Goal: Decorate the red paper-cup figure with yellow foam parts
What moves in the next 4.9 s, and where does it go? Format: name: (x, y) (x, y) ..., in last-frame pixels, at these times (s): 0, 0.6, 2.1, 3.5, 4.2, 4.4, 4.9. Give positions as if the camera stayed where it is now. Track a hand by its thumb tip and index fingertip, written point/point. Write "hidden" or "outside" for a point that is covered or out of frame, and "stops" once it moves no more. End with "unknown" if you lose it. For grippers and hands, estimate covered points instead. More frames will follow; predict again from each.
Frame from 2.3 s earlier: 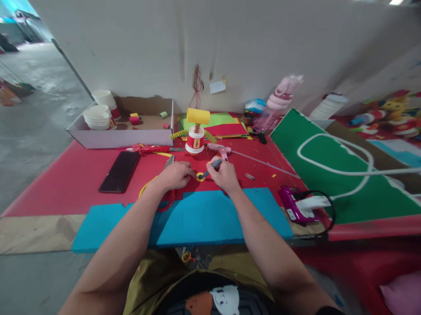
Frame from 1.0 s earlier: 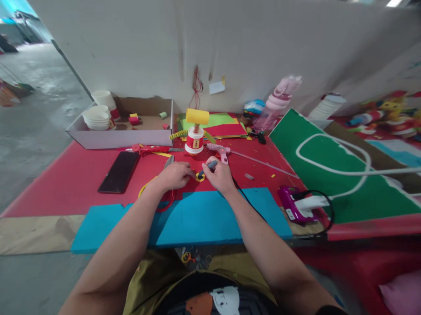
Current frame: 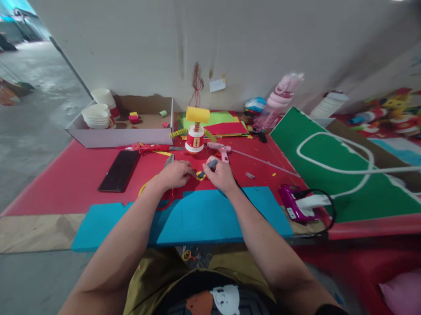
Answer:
grey marker pen: (210, 164) (225, 156) (210, 156) (221, 153) stops
left hand: (186, 175)/(197, 177) (186, 175)/(196, 177) (190, 169)/(198, 169) (193, 168)/(207, 164) stops
right hand: (204, 164)/(208, 170) (219, 152)/(218, 153) (211, 161)/(204, 160) (216, 152)/(215, 149) (215, 153)/(215, 148) (215, 153)/(215, 149) (216, 154)/(215, 152)

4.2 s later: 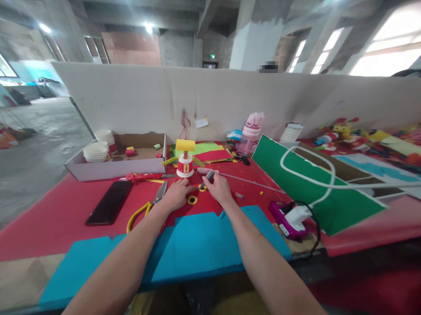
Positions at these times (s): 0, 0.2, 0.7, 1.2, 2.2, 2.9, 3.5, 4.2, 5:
grey marker pen: (209, 177) (208, 177) (209, 177) (210, 177) (221, 169) (233, 181) (242, 169) (253, 182) (208, 191)
small grey marker cap: (240, 195) (240, 195) (240, 195) (240, 195) (240, 195) (240, 195) (240, 195) (219, 186) (189, 173)
left hand: (185, 193)/(198, 188) (185, 193)/(198, 188) (184, 193)/(198, 188) (185, 193)/(198, 188) (178, 190)/(188, 191) (179, 190)/(188, 192) (178, 191)/(188, 193) (237, 194)/(242, 195) (188, 176)/(190, 177)
right hand: (204, 177)/(203, 173) (204, 177)/(203, 174) (205, 177)/(204, 176) (207, 177)/(206, 176) (224, 171)/(222, 167) (240, 183)/(237, 179) (246, 172)/(243, 168) (254, 184)/(250, 181) (210, 193)/(206, 190)

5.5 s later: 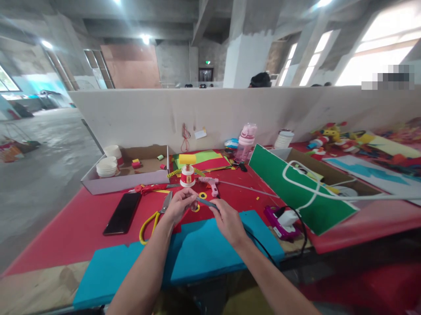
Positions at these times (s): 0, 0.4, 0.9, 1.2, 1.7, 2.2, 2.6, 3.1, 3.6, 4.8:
grey marker pen: (209, 204) (207, 205) (234, 176) stops
pink hot glue gun: (211, 183) (211, 183) (211, 183) (211, 183) (211, 183) (211, 183) (211, 183) (213, 193) (217, 181) (206, 183)
yellow foam disc with black centre: (203, 195) (203, 195) (203, 195) (203, 195) (201, 196) (192, 202) (192, 199) (192, 199) (182, 190) (183, 189)
left hand: (198, 195)/(197, 197) (201, 197)/(200, 200) (179, 194)/(183, 186) (183, 199)/(189, 195) (183, 201)/(190, 198) (190, 204)/(192, 205) (187, 199)/(191, 199) (187, 198)/(191, 198) (177, 191)/(181, 190) (178, 194)/(183, 194)
right hand: (212, 207)/(208, 204) (211, 209)/(207, 206) (239, 174)/(240, 173) (206, 192)/(204, 194) (205, 196)/(200, 192) (193, 203)/(194, 204) (210, 189)/(216, 184) (223, 200)/(220, 197) (219, 191)/(216, 192) (209, 192)/(207, 188)

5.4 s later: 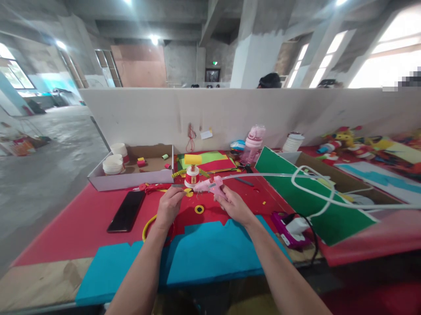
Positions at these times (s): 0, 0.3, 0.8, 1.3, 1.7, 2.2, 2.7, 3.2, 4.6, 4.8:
yellow foam disc with black centre: (188, 190) (188, 190) (188, 190) (189, 191) (189, 191) (189, 191) (186, 188) (191, 157) (195, 160) (196, 160)
left hand: (184, 194)/(189, 195) (184, 195)/(189, 196) (184, 195)/(189, 196) (184, 196)/(189, 197) (184, 196)/(189, 196) (183, 193)/(187, 194) (181, 188)/(182, 188) (189, 157)/(188, 156) (193, 159)/(192, 159) (186, 154)/(185, 152)
right hand: (215, 195)/(212, 187) (214, 195)/(212, 190) (214, 196)/(212, 188) (215, 195)/(213, 187) (215, 197)/(212, 187) (219, 193)/(220, 191) (220, 187)/(224, 188) (201, 159)/(200, 160) stops

